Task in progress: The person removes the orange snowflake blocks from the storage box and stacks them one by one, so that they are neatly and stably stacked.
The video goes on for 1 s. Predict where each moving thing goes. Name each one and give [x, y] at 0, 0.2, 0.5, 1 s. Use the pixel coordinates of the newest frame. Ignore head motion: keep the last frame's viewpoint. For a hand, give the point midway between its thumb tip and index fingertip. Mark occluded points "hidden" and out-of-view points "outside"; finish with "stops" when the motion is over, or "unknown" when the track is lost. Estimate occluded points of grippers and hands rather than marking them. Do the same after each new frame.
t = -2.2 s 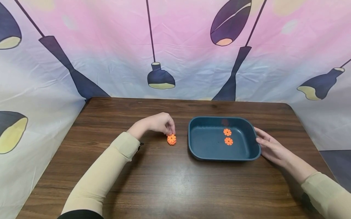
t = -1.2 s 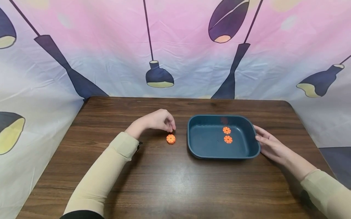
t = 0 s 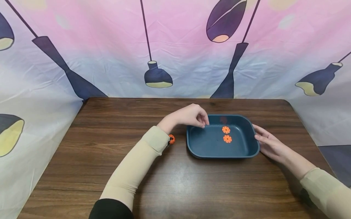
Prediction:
left hand: [202, 126] [206, 127] [213, 128] [221, 132]

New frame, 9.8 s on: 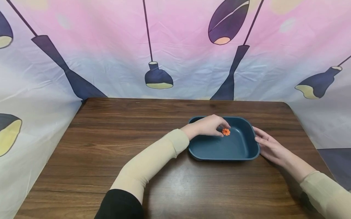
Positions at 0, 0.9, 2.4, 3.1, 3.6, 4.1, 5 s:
orange snowflake block: [226, 132] [226, 132] [221, 137] [216, 135] [207, 129] [189, 128] [169, 134]
left hand: [223, 133] [223, 135] [220, 139] [215, 134] [207, 128] [187, 125] [165, 131]

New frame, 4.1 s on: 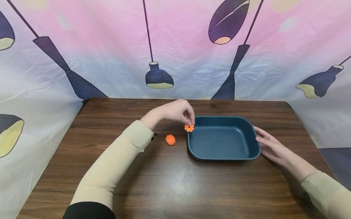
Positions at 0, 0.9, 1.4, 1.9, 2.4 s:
orange snowflake block: [189, 128] [170, 134] [170, 138] [170, 138] hidden
left hand: [188, 125] [166, 131] [166, 133] [166, 134] unknown

